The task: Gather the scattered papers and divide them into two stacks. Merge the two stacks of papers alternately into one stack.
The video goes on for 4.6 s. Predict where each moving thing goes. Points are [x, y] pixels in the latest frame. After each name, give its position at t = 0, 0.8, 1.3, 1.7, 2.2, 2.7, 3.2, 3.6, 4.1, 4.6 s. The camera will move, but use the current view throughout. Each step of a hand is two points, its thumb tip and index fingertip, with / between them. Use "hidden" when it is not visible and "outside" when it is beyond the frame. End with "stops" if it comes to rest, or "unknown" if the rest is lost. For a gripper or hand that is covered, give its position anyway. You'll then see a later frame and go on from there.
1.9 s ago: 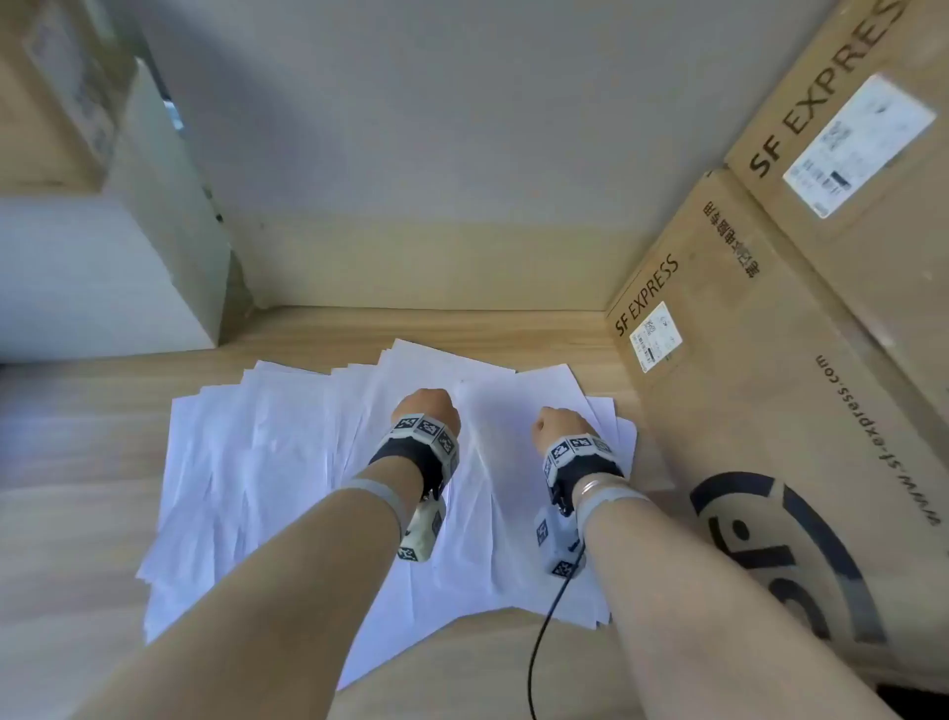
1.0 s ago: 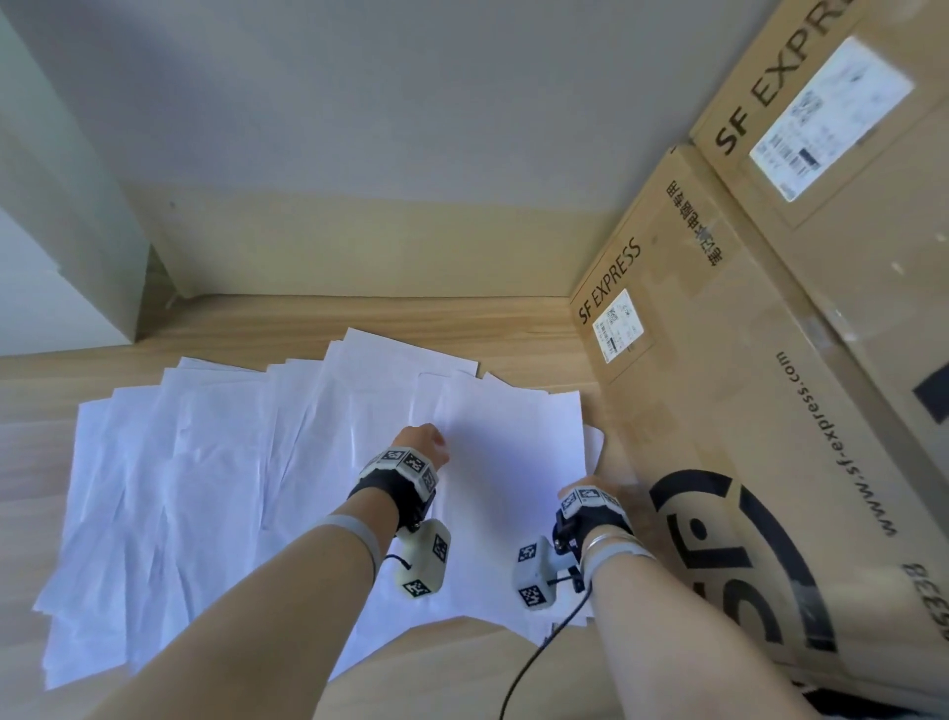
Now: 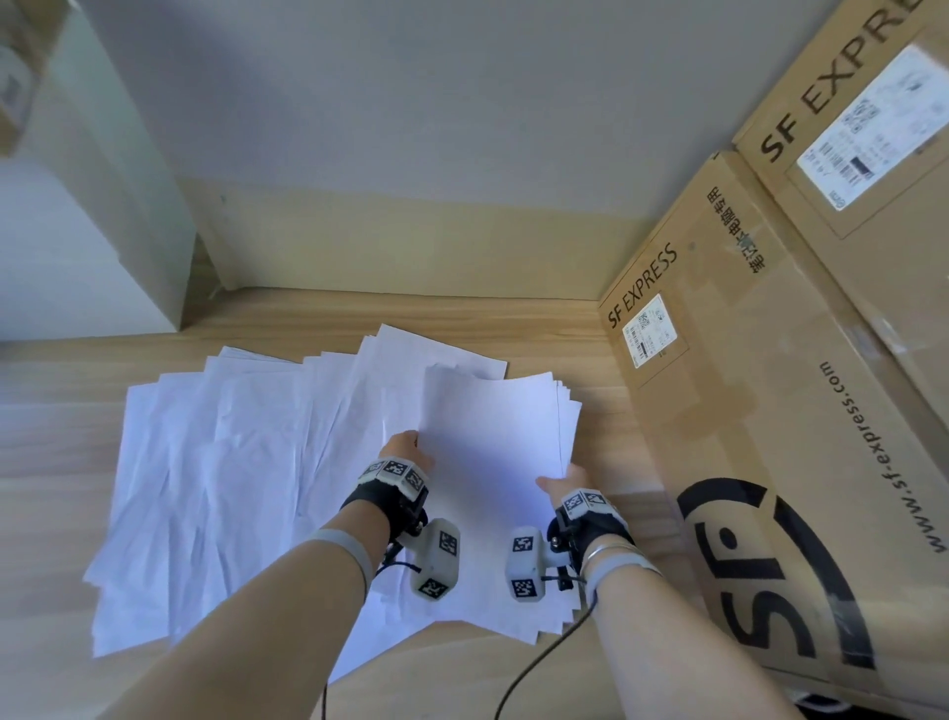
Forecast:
white paper sheets: [492, 475] [485, 374] [449, 369] [374, 399] [289, 439] [305, 447] [279, 454] [335, 435] [313, 468] [268, 468]
left hand: [428, 461]/[417, 451] [417, 374]/[407, 342] [374, 408]/[367, 390] [308, 436]/[309, 428] [221, 487]/[214, 481] [199, 506]/[190, 496] [194, 509]/[184, 502] [215, 501]/[211, 489] [228, 473]/[229, 486] [165, 528]/[165, 506]
right hand: [539, 481]/[564, 473] [537, 403]/[547, 383] [485, 421]/[493, 419] [450, 427]/[463, 415] [450, 476]/[497, 427] [532, 427]/[541, 429] [530, 390]/[543, 393] [468, 418]/[482, 418] [377, 487]/[388, 448] [401, 500]/[462, 444]

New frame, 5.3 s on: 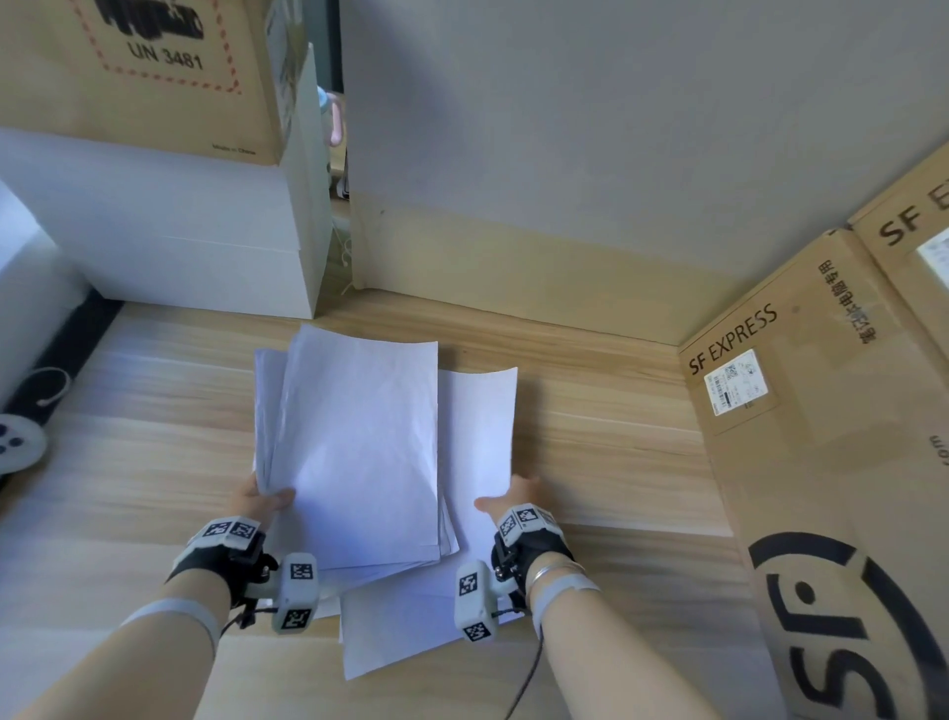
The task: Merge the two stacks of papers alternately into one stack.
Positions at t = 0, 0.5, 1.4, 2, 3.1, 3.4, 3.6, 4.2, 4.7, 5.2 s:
white paper sheets: [378, 460] [411, 461] [422, 462] [447, 355] [443, 359] [441, 363] [429, 358] [433, 339] [419, 379] [402, 390]
left hand: [289, 497]/[277, 479] [314, 489]/[304, 472] [336, 460]/[324, 462] [374, 431]/[366, 415] [385, 368]/[366, 338] [384, 363]/[367, 334] [391, 341]/[355, 299] [392, 311]/[359, 270] [366, 382]/[356, 367] [346, 401]/[343, 393]
right hand: [477, 501]/[508, 486] [566, 482]/[570, 480] [497, 469]/[500, 458] [503, 410]/[515, 394] [482, 380]/[496, 371] [478, 373]/[494, 364] [481, 351]/[500, 336] [532, 277]/[523, 282] [462, 389]/[472, 384] [490, 398]/[499, 392]

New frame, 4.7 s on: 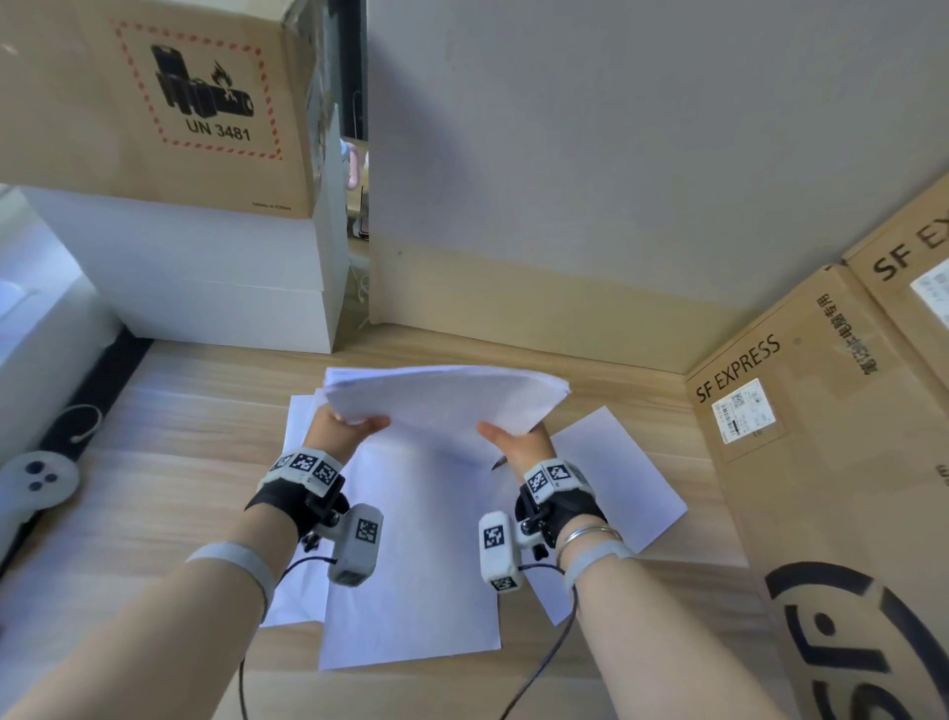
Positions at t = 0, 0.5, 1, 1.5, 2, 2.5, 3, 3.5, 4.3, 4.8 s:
white paper sheets: [437, 413] [420, 423] [387, 463] [360, 468] [411, 475] [428, 472] [460, 463] [418, 484] [412, 486] [431, 482]
left hand: [387, 417]/[377, 401] [367, 434]/[364, 426] [337, 478]/[324, 477] [292, 489]/[283, 495] [366, 498]/[351, 503] [340, 495]/[339, 498] [356, 506]/[345, 507] [360, 500]/[344, 491] [318, 508]/[313, 496] [338, 513]/[330, 501]
right hand: [480, 423]/[489, 417] [506, 430]/[513, 424] [568, 513]/[627, 511] [516, 499]/[537, 490] [503, 515]/[506, 508] [611, 509]/[605, 503] [570, 473]/[563, 461] [485, 492]/[492, 480] [591, 516]/[595, 526] [636, 489]/[632, 497]

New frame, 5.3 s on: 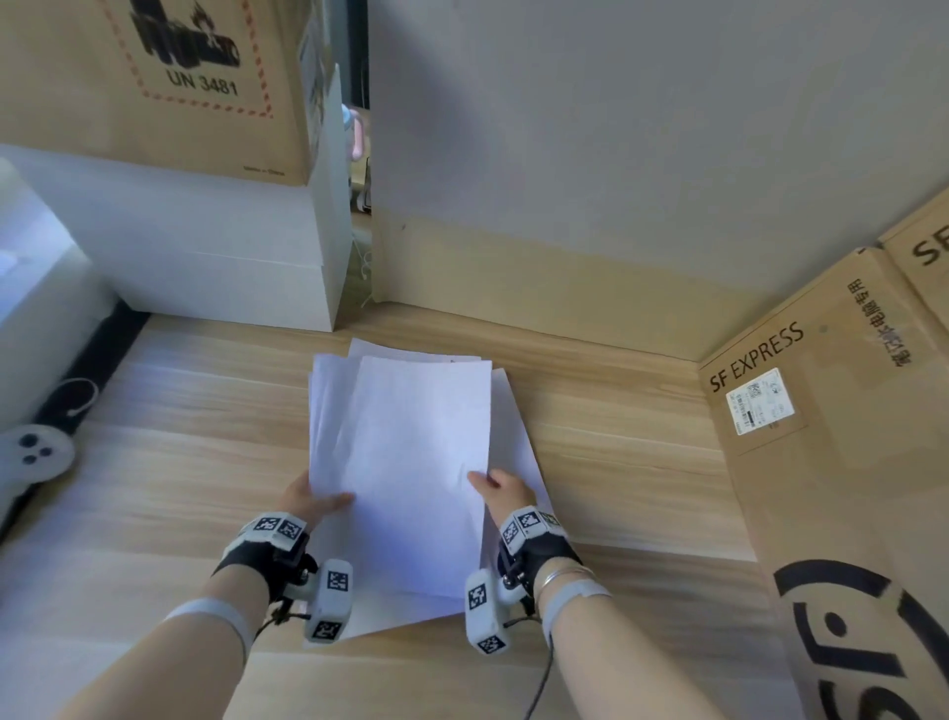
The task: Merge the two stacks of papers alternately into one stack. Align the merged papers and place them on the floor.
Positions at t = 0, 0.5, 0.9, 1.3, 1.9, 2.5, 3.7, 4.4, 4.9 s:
white paper sheets: [408, 475] [335, 465] [343, 473] [367, 475] [408, 491] [464, 382] [488, 373] [477, 385] [477, 382]
left hand: [349, 492]/[339, 468] [271, 504]/[260, 486] [269, 509]/[257, 489] [276, 516]/[264, 495] [341, 484]/[333, 480] [388, 447]/[380, 427] [449, 322]/[402, 254] [434, 361]/[414, 325] [427, 373]/[410, 344]
right hand: [472, 474]/[476, 493] [464, 520]/[521, 465] [484, 513]/[516, 505] [583, 485]/[581, 485] [474, 511]/[484, 487] [518, 428]/[526, 411] [633, 284]/[590, 295] [592, 306]/[597, 306] [590, 307]/[594, 315]

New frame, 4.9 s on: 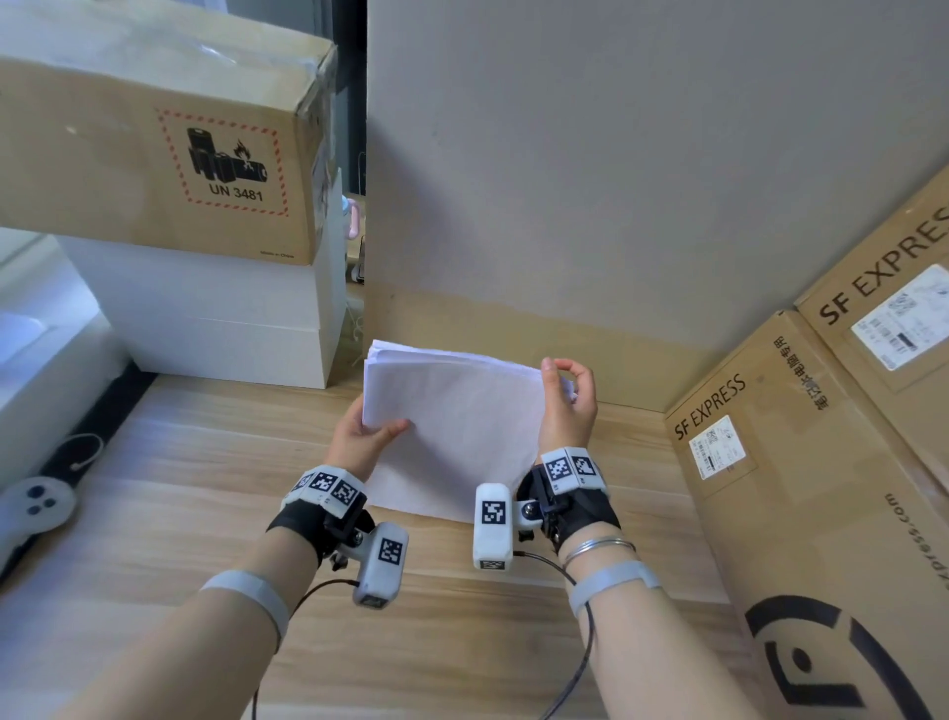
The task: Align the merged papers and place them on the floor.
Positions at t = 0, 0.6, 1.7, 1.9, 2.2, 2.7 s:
left hand: [409, 421]/[394, 396] [374, 364]/[375, 349] [442, 401]/[370, 321] [423, 444]/[409, 418] [412, 462]/[404, 448] [419, 458]/[394, 451]
right hand: [546, 361]/[550, 368] [550, 388]/[539, 380] [512, 421]/[521, 424] [509, 427]/[518, 429] [493, 459]/[509, 448] [493, 469]/[503, 471]

